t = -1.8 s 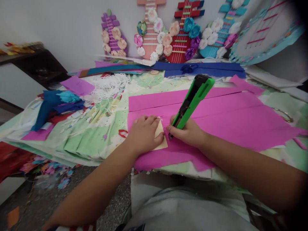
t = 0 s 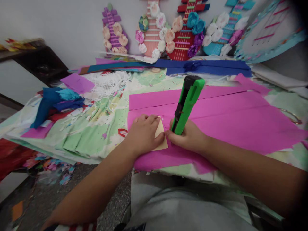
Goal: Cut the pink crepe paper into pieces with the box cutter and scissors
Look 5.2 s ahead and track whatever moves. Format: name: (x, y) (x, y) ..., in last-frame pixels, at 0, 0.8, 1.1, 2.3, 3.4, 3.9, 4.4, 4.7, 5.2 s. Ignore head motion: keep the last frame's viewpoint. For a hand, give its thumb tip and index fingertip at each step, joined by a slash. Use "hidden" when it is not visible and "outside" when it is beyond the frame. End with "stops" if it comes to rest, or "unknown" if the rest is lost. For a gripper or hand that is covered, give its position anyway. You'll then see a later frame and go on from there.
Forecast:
green box cutter: (187, 105) (183, 105) (185, 103) (175, 107) (179, 104) (182, 104) (190, 101) (201, 110) (200, 127)
left hand: (163, 133)/(161, 120) (164, 133)/(161, 119) (164, 133)/(162, 119) (163, 133)/(162, 122) (164, 138)/(166, 122) (167, 139)/(167, 123) (168, 139)/(166, 122) (166, 140)/(166, 123) (167, 140)/(166, 126)
right hand: (165, 133)/(173, 135) (165, 132)/(174, 135) (165, 131)/(174, 134) (165, 133)/(172, 137) (165, 132)/(168, 134) (165, 133)/(166, 133) (167, 131)/(171, 134) (168, 139)/(175, 139) (168, 145)/(175, 145)

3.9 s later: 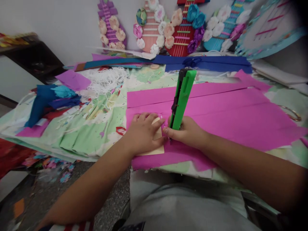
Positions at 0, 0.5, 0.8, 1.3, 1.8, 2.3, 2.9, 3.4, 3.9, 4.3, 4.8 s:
green box cutter: (181, 101) (189, 98) (201, 107) (199, 125) (221, 109) (217, 114) (218, 114) (200, 112) (198, 109) (204, 109) (208, 111)
right hand: (164, 131)/(165, 131) (166, 129)/(169, 132) (167, 137)/(174, 138) (167, 144)/(174, 143) (174, 132)/(178, 138) (174, 133)/(179, 138) (173, 134)/(178, 140) (168, 137)/(174, 140) (169, 134)/(173, 141) (169, 135)/(174, 140) (169, 138)/(175, 139)

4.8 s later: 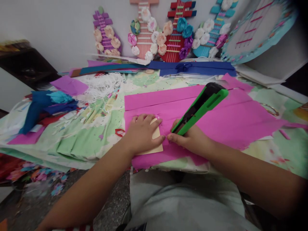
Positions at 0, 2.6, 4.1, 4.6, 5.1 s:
green box cutter: (199, 108) (253, 119) stops
gold-handled scissors: (270, 110) (219, 115) (208, 166) (196, 169) (221, 120)
pale yellow square pad: (154, 137) (122, 144) stops
left hand: (165, 137)/(162, 120) (211, 152)/(199, 135) (205, 137)/(215, 164) (194, 136)/(203, 164) (159, 150)/(159, 155)
right hand: (167, 136)/(173, 137) (227, 121)/(220, 117) (222, 203)/(192, 193) (208, 202)/(178, 189) (208, 108)/(209, 103)

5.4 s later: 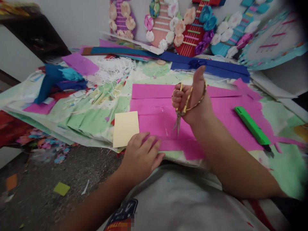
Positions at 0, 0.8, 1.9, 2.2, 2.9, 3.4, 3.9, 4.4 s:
gold-handled scissors: (183, 108) (169, 115) (168, 115) (167, 115) (168, 118) (169, 120) stops
left hand: (162, 154)/(160, 143) (166, 156)/(164, 140) (161, 152)/(165, 148) (161, 152)/(166, 147) (162, 152)/(165, 148) (163, 151)/(165, 142) stops
right hand: (198, 61)/(181, 87) (169, 84)/(163, 101) (161, 90)/(164, 101) (161, 89)/(164, 101) unknown

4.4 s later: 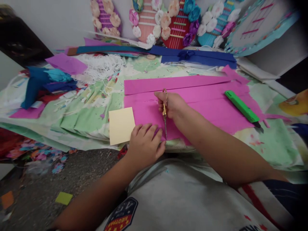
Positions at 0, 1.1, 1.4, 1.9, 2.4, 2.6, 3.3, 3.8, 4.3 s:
gold-handled scissors: (165, 112) (164, 111) (164, 109) (164, 112) (166, 111) (188, 93) (176, 112) (176, 99) (179, 101)
pale yellow square pad: (122, 126) (122, 126) (122, 126) (122, 126) (122, 126) (122, 122) (92, 105) (94, 108) (94, 108)
left hand: (163, 141)/(163, 130) (164, 143)/(162, 131) (164, 144)/(163, 131) (160, 143)/(163, 138) (158, 146)/(161, 138) (141, 141)/(139, 129) (97, 124)/(90, 111) (148, 141)/(145, 127) (138, 138)/(145, 134)
right hand: (154, 92)/(161, 97) (155, 87)/(156, 97) (156, 86)/(158, 95) (155, 90)/(156, 99) (160, 86)/(162, 95) (181, 55)/(178, 73) (174, 114)/(175, 110) (178, 102)/(179, 102) (182, 102)/(183, 103)

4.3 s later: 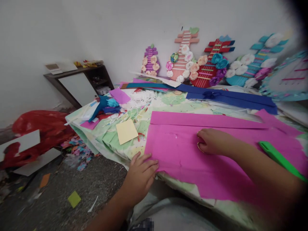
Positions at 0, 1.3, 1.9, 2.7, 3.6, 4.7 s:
gold-handled scissors: (199, 141) (165, 127) (165, 126) (180, 109) (177, 110) (202, 98)
large pink crepe paper sheet: (214, 156) (214, 156) (214, 156) (214, 156) (196, 134) (205, 132)
left hand: (153, 170)/(160, 167) (153, 169)/(159, 168) (154, 161)/(158, 162) (156, 170)/(157, 162) (153, 139)/(149, 130) (151, 128)/(151, 122)
right hand: (202, 143)/(203, 144) (159, 130)/(168, 126) (159, 130)/(168, 127) (175, 112)/(179, 111) (177, 112)/(178, 113) (197, 101)/(194, 98)

